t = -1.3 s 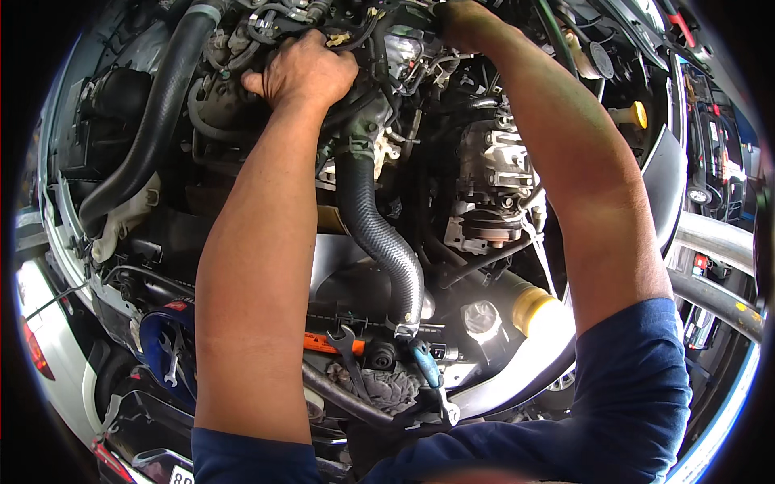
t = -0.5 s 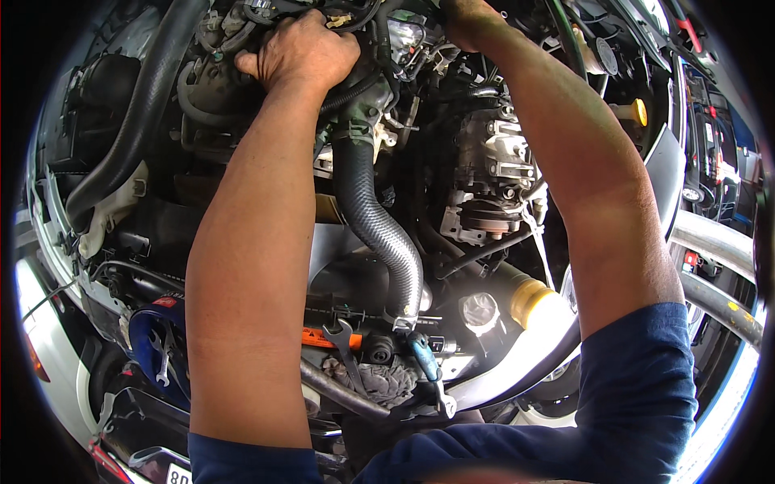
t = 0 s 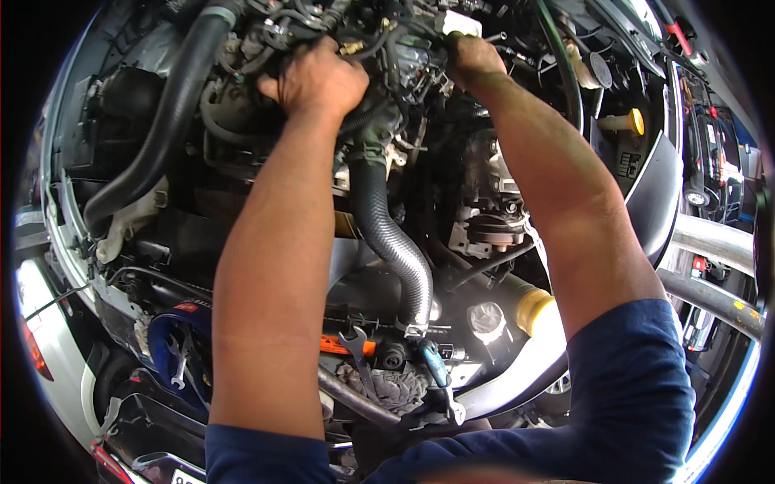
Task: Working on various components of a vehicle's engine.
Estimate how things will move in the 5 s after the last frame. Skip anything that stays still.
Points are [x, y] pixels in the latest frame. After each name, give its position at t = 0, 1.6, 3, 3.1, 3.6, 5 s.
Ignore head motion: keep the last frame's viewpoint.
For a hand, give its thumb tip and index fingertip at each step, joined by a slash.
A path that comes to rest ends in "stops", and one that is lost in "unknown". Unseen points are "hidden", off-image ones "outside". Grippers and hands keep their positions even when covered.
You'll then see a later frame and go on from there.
left hand: [346, 65]/[326, 50] [347, 57]/[333, 54] [323, 56]/[306, 51] [326, 53]/[313, 50] [314, 50]/[294, 50] [312, 43]/[297, 41]
right hand: [452, 52]/[453, 46] [569, 174]/[577, 154] [589, 248]/[600, 229] [595, 251]/[610, 232] stops

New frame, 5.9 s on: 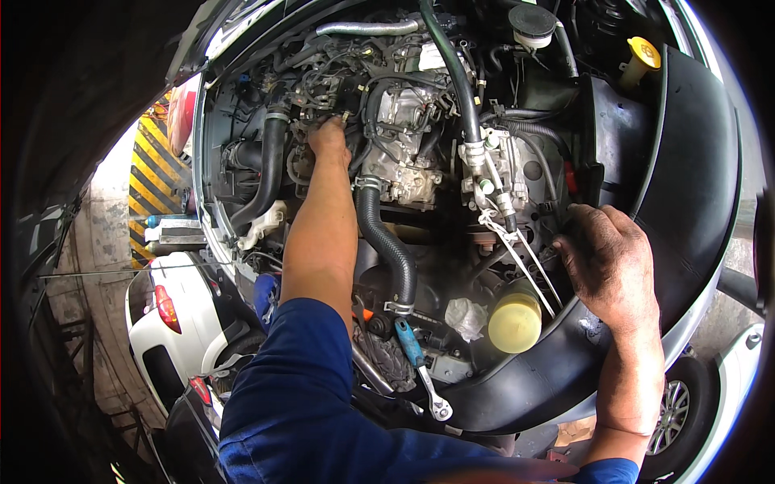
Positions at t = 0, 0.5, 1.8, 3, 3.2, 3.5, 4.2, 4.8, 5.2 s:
left hand: [337, 118]/[330, 112] [347, 139]/[335, 135] [389, 182]/[365, 168] [386, 188]/[364, 176] [385, 190]/[362, 178] [388, 188]/[366, 173] [383, 189]/[364, 177] [394, 192]/[374, 175] [394, 192]/[374, 174]
right hand: [568, 245]/[577, 214] [568, 245]/[578, 215] [412, 169]/[438, 164] [419, 111]/[438, 121] [378, 118]/[401, 104] [542, 37]/[559, 34] [503, 20]/[503, 32] [473, 72]/[488, 84] [497, 83]/[519, 75]

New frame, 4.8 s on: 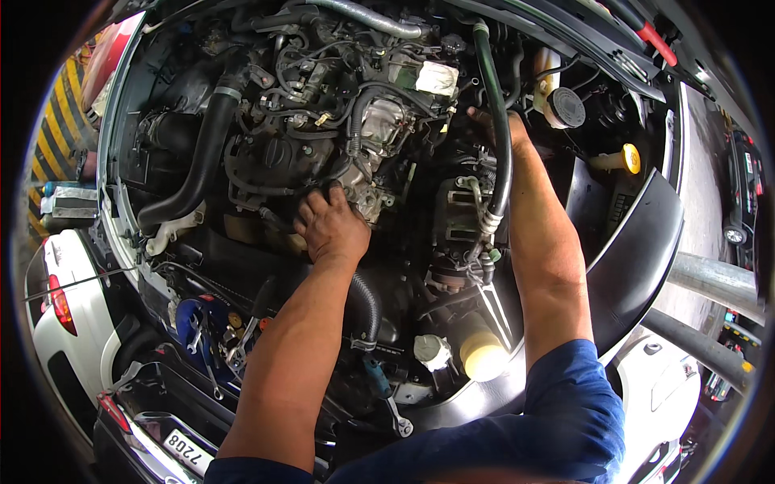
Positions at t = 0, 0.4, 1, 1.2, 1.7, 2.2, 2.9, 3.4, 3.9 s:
left hand: [352, 213]/[331, 190] [353, 213]/[333, 189] [347, 214]/[326, 190] [331, 221]/[306, 198] [345, 214]/[324, 189] [348, 217]/[324, 191] [353, 205]/[342, 182] [359, 207]/[343, 184] [354, 214]/[332, 188]
right hand: [467, 108]/[472, 122] [479, 122]/[498, 119] [467, 120]/[466, 108] [418, 126]/[413, 113] [436, 114]/[429, 113] [439, 106]/[428, 106] [457, 100]/[454, 107] [457, 104]/[448, 98] [448, 105]/[441, 102]

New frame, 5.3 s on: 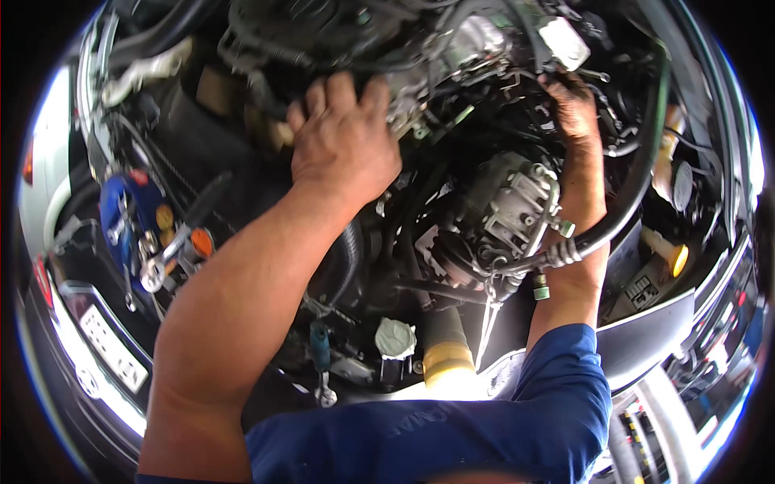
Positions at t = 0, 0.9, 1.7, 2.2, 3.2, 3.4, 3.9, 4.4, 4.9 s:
left hand: [381, 131]/[374, 82] [381, 121]/[388, 88] [391, 130]/[388, 86] [401, 139]/[388, 90] [353, 120]/[330, 73] [369, 126]/[352, 80] [393, 141]/[380, 93] [389, 143]/[374, 91] [390, 133]/[367, 86]
right hand: [542, 73]/[547, 67] [561, 73]/[551, 68] [551, 73]/[551, 70] [552, 67]/[547, 63] [512, 73]/[514, 72] [517, 111]/[521, 104] [519, 88]/[520, 81] [512, 91]/[511, 80] [570, 135]/[568, 119]

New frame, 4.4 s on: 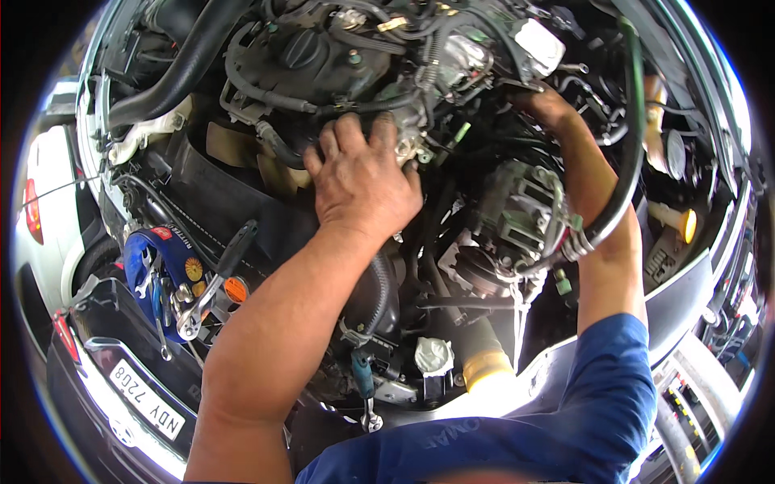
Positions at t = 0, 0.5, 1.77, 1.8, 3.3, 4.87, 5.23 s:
long silver combination wrench: [160, 330] [160, 330] [160, 330] [160, 330] [124, 300] hidden hidden
yellow and black screwdriver: [180, 330] [180, 330] [180, 330] [180, 330] [171, 249] hidden hidden
left hand: [404, 167]/[383, 120] [404, 158]/[375, 116] [193, 350]/[184, 338] [191, 344]/[183, 331] [134, 295]/[137, 278] [408, 137]/[388, 77] [404, 121]/[385, 79]
right hand: [508, 98]/[505, 88] [569, 131]/[565, 116] [263, 374]/[264, 337] [249, 365]/[245, 323] [196, 273]/[202, 263] [514, 368]/[510, 362] [599, 175]/[586, 171]

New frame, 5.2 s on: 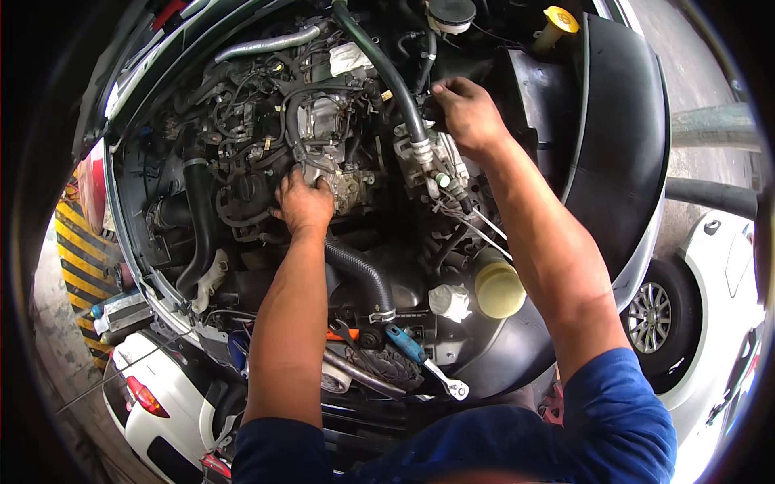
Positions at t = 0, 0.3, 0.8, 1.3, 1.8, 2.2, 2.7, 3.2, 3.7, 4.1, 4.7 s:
left hand: [326, 179]/[299, 168] [333, 177]/[308, 163] [328, 184]/[305, 168] [329, 185]/[305, 169] [325, 178]/[311, 165] [326, 174]/[311, 160] [328, 176]/[311, 164] [330, 174]/[313, 160] [318, 176]/[305, 161] [319, 179]/[304, 163] [324, 180]/[303, 168]
right hand: [436, 90]/[433, 95] [399, 89]/[397, 84] [379, 78]/[373, 87] [380, 78]/[375, 85] [390, 72]/[382, 80] [395, 66]/[388, 76] [388, 68]/[383, 81] [392, 64]/[388, 77] [385, 66]/[379, 83] [385, 70]/[378, 81] [380, 80]/[378, 88]

